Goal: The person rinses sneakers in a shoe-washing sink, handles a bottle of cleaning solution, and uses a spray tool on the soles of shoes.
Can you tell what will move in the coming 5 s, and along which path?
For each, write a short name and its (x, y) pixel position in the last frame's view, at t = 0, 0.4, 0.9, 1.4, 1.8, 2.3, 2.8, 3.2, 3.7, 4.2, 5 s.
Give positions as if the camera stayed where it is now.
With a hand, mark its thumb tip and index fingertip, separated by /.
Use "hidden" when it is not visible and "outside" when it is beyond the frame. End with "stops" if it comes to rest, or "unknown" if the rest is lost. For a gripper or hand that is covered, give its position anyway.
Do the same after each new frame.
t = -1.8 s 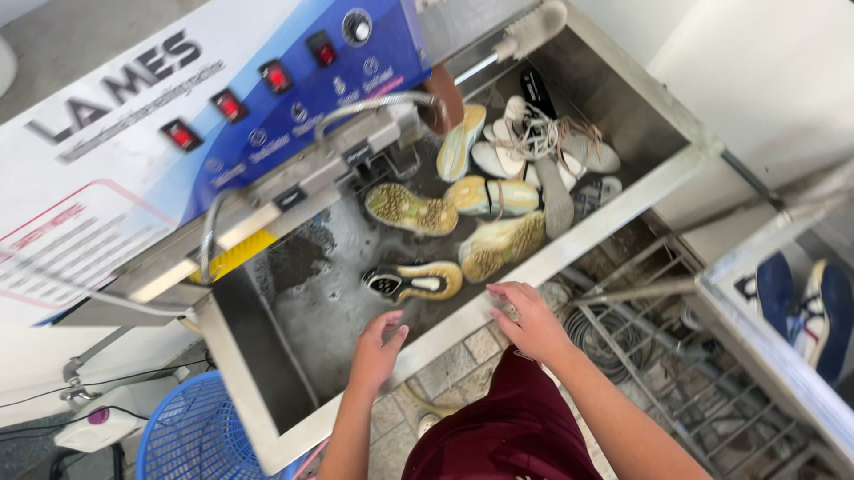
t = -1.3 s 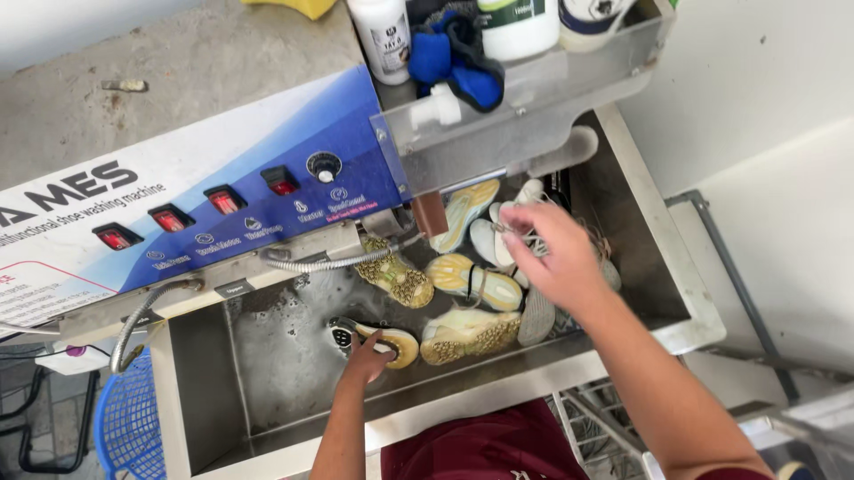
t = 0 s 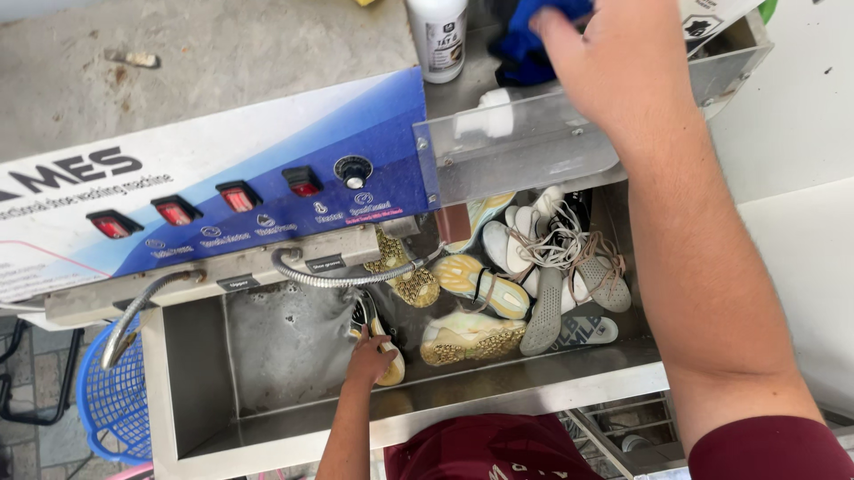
black sneaker with white midsole: (376, 336) (380, 337) (373, 337) (349, 326) (344, 342) (317, 350) (283, 381) stops
white cleaning solution bottle: (439, 35) hidden hidden hidden hidden hidden (570, 143) (426, 307) (415, 329) (408, 329) (409, 340)
blue and black cloth: (534, 43) (513, 70) hidden hidden hidden hidden hidden hidden hidden hidden hidden
left hand: (395, 352)/(388, 336) (393, 352)/(386, 342) (393, 337)/(357, 324) (367, 334)/(341, 300) (352, 362)/(364, 313) (334, 368)/(324, 339) (346, 376)/(349, 345) (274, 453)/(306, 375) (261, 477)/(184, 413) outside/(207, 418) outside/(206, 450)
right hand: (536, 22)/outside (550, 215)/(552, 207) (454, 380)/(454, 360) (457, 421)/(466, 401) (508, 303)/(516, 295) unknown

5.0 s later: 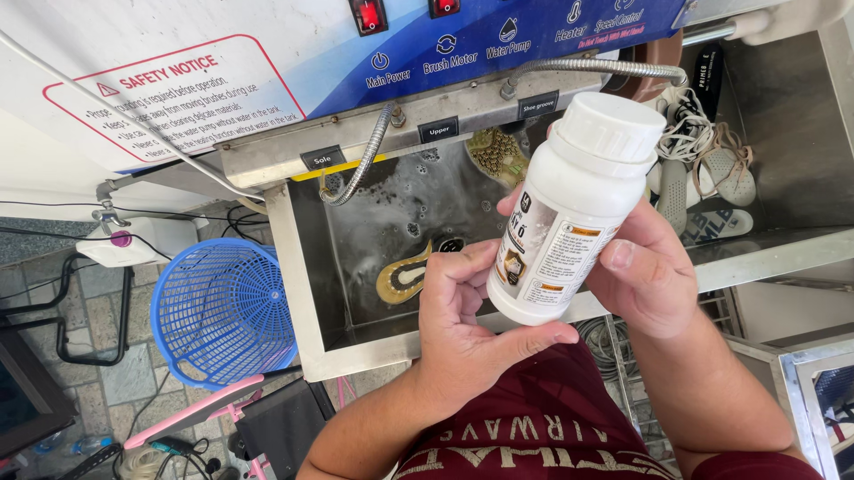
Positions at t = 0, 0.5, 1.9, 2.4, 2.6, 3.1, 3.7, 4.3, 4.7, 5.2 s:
left hand: (562, 340)/(497, 261) (569, 350)/(499, 276) (570, 345)/(508, 275) (569, 338)/(509, 267) (568, 338)/(508, 266) (570, 334)/(506, 269) (569, 335)/(509, 261) (568, 338)/(512, 263) (566, 340)/(512, 261) (566, 334)/(505, 253)
right hand: (618, 249)/(552, 163) (622, 253)/(561, 184) (610, 262)/(562, 181) (613, 260)/(558, 189) (612, 260)/(554, 192) (613, 257)/(559, 188) (612, 259)/(561, 189) (611, 260)/(568, 183) (616, 273)/(583, 183) (612, 264)/(574, 184)

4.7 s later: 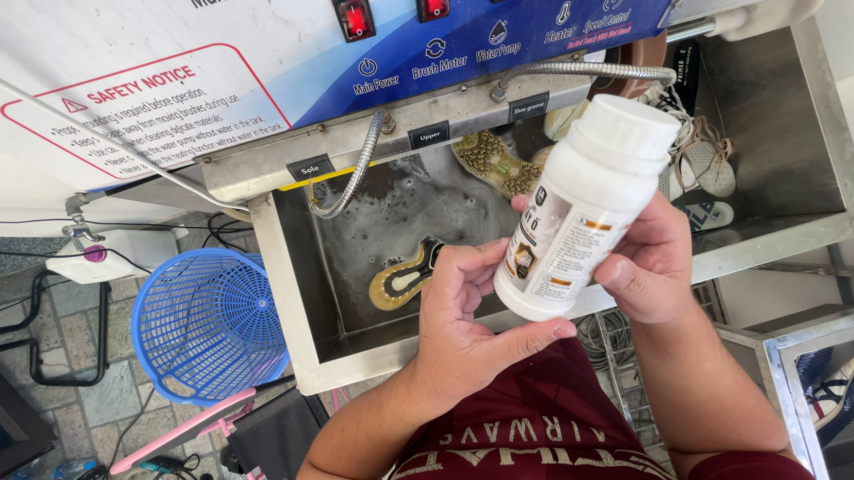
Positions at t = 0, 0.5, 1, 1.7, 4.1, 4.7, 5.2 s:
white cleaning solution bottle: (583, 208) (575, 204) (577, 205) (618, 204) hidden hidden hidden
left hand: (562, 335)/(506, 258) (562, 329)/(499, 250) (566, 331)/(504, 257) (592, 310)/(522, 243) (390, 312)/(369, 269) (387, 307)/(387, 270) (384, 313)/(383, 273)
right hand: (612, 267)/(575, 176) (607, 257)/(566, 178) (608, 258)/(567, 179) (626, 272)/(615, 189) (599, 136)/(612, 138) (461, 30)/(472, 24) unknown

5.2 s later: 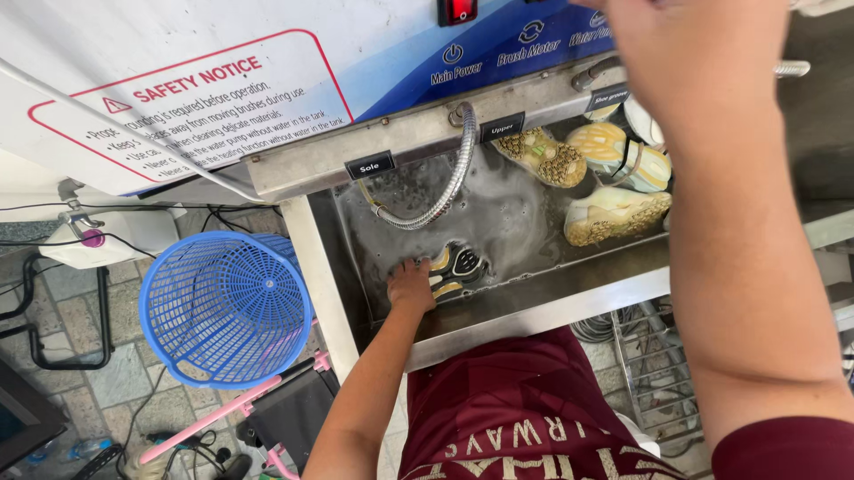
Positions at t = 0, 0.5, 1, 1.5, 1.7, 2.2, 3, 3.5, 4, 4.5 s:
black sneaker with white midsole: (443, 271) (438, 265) (482, 244) (563, 230) (587, 229) (625, 217) (631, 193) (621, 194) (722, 237) (836, 354)
left hand: (428, 304)/(425, 262) (441, 295)/(414, 256) (452, 279)/(456, 245) (550, 287)/(526, 229) (590, 270)/(560, 237) (670, 284)/(598, 209) (592, 235)/(598, 214) (619, 266)/(605, 255) (640, 285)/(633, 253) (627, 311)/(625, 265)

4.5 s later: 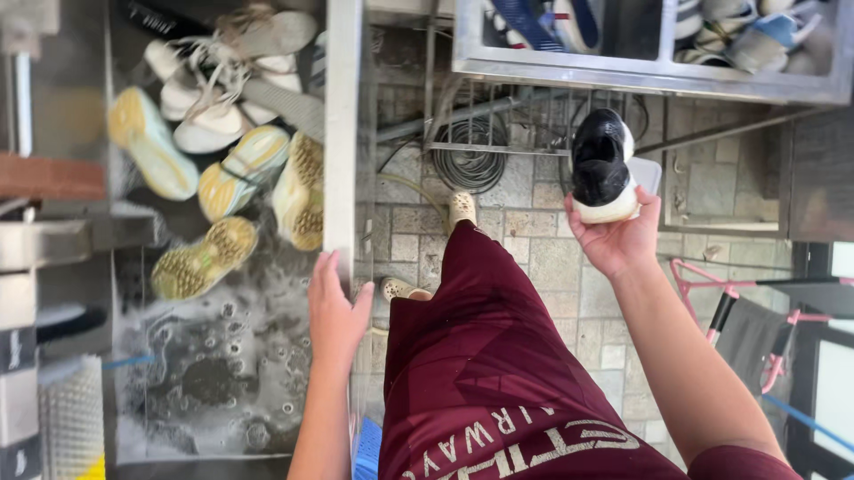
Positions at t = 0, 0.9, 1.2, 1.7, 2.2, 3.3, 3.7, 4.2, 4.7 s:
black sneaker with white midsole: (603, 165) (837, 188) (836, 187) hidden hidden hidden hidden hidden hidden
white zip sneaker with yellow knobbly sole: (204, 257) (204, 257) (204, 257) (204, 257) (204, 257) (164, 123) (92, 143) outside outside
left hand: (369, 285)/(332, 251) (392, 221)/(345, 171) (391, 208)/(354, 174) (441, 236)/(425, 210) (383, 229)/(374, 220) (253, 161)/(263, 159) (258, 202)/(245, 183) (188, 263)/(116, 228) (130, 308)/(37, 294)
right hand: (641, 185)/(595, 173) outside/(846, 230) outside/(833, 227) (681, 193)/(679, 197) (435, 70)/(435, 63) (283, 125)/(291, 132) (251, 162)/(248, 157) (218, 192)/(204, 172) (153, 210)/(152, 190)

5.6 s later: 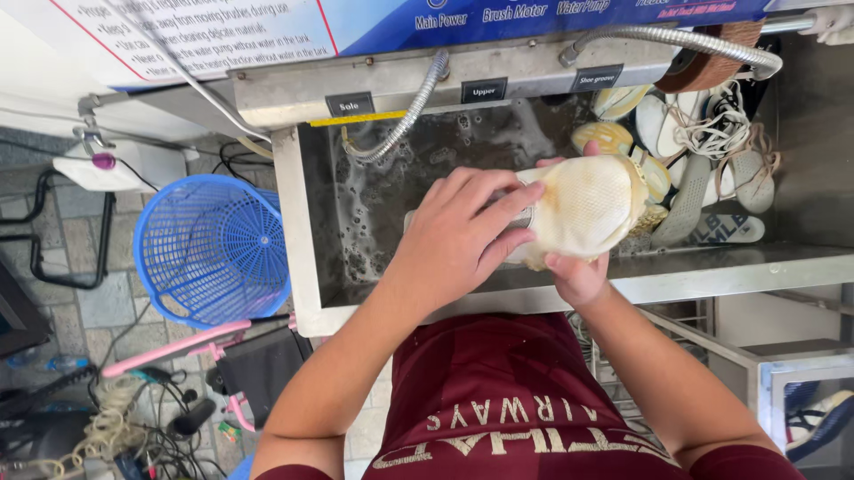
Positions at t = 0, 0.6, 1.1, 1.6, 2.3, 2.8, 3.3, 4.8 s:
white zip sneaker with yellow knobbly sole: (560, 211) (609, 212) (626, 216) (645, 203) (558, 226) (511, 195) (479, 181) (477, 202)
left hand: (527, 238)/(532, 192) (605, 245)/(597, 226) (623, 227)/(606, 230) (574, 219)/(562, 225) (458, 235)/(458, 231) (443, 228)/(450, 207) (423, 197)/(421, 194) (449, 240)/(466, 201)
right hand: (552, 254)/(596, 141) (629, 261)/(651, 144) (657, 261)/(733, 154) (668, 252)/(733, 152) (572, 271)/(617, 164) (545, 208)/(544, 148) (496, 226)/(528, 174) (500, 214)/(511, 226)

